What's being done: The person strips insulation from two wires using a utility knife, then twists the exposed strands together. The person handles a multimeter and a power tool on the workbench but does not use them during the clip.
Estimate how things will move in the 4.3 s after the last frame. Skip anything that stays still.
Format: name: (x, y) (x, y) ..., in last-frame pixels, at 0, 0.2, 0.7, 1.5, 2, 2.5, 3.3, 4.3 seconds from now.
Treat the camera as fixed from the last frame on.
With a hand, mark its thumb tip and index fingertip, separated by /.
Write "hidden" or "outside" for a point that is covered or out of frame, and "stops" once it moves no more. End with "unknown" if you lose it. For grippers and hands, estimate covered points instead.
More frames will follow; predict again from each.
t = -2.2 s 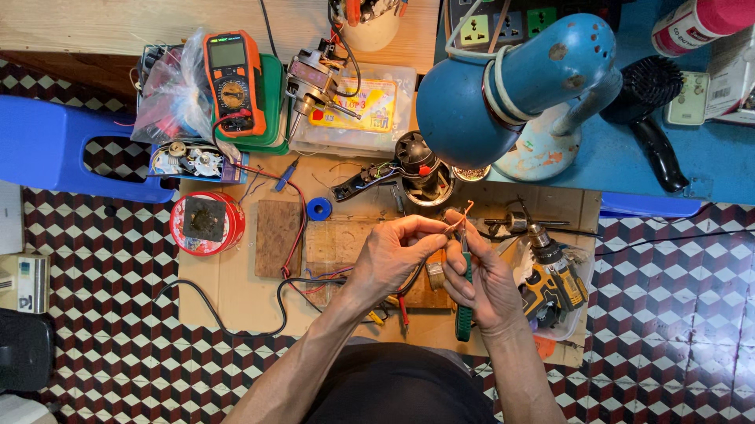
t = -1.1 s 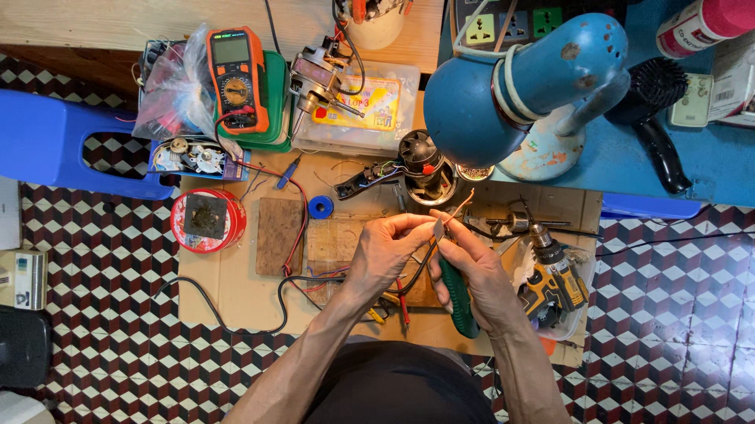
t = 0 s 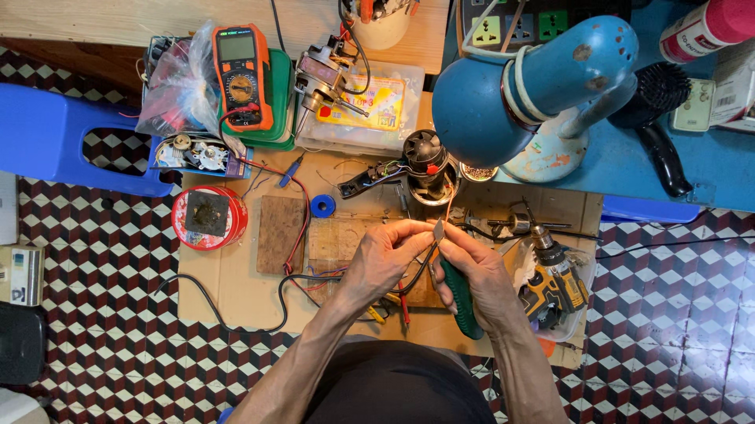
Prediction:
green utility knife: (457, 286) (452, 287) (455, 280) (459, 306) (460, 304) (447, 320) (411, 288) (411, 288)
short orange wire: (445, 220) (442, 223) (442, 240) (444, 233) (449, 231) (385, 270) (299, 270) (293, 277)
short blue-purple wire: hidden hidden hidden (403, 205) (403, 205) (403, 205) hidden (263, 192)
left hand: (429, 234)/(440, 230) (424, 235)/(438, 233) (421, 254)/(434, 246) (431, 241)/(442, 238) (431, 242)/(440, 241) (372, 266)/(373, 260) (296, 285)/(304, 284) (287, 287)/(300, 289)
right hand: (448, 246)/(434, 223) (442, 245)/(432, 222) (449, 238)/(434, 235) (448, 262)/(442, 231) (445, 259)/(437, 233) (416, 278)/(431, 291) (360, 249)/(363, 230) (313, 201)/(319, 208)

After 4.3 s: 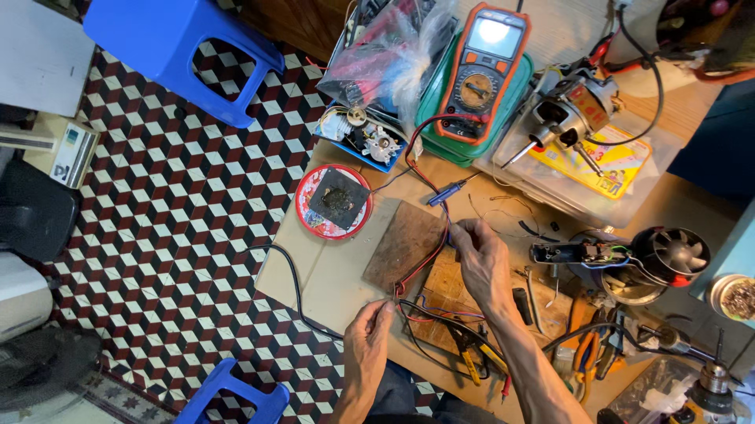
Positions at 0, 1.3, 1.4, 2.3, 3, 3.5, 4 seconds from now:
short orange wire: (394, 294) (425, 288) (425, 288) (403, 291) (380, 293) (449, 290) (544, 327)
short blue-purple wire: (447, 221) (514, 276) (512, 275) (448, 212) (506, 271) (562, 328) (690, 423)
left hand: (389, 306)/(394, 309) (424, 304)/(423, 305) (424, 303)/(423, 305) (397, 305)/(403, 307) (374, 308)/(381, 310) (440, 308)/(448, 309) (536, 353)/(535, 346)
right hand: (454, 228)/(454, 235) (497, 276)/(495, 262) (496, 277)/(496, 262) (423, 223)/(422, 213) (413, 202)/(418, 199) (522, 319)/(512, 328) (593, 360)/(572, 369)

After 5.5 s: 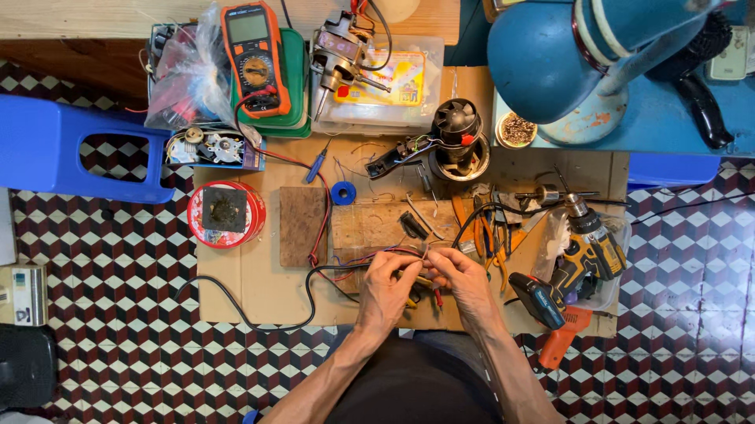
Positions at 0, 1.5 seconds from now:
short orange wire: (428, 246) (479, 290)
short blue-purple wire: (425, 259) (458, 316)
left hand: (415, 268)/(416, 263) (369, 156)/(362, 157)
right hand: (434, 256)/(427, 258) (475, 302)/(464, 304)

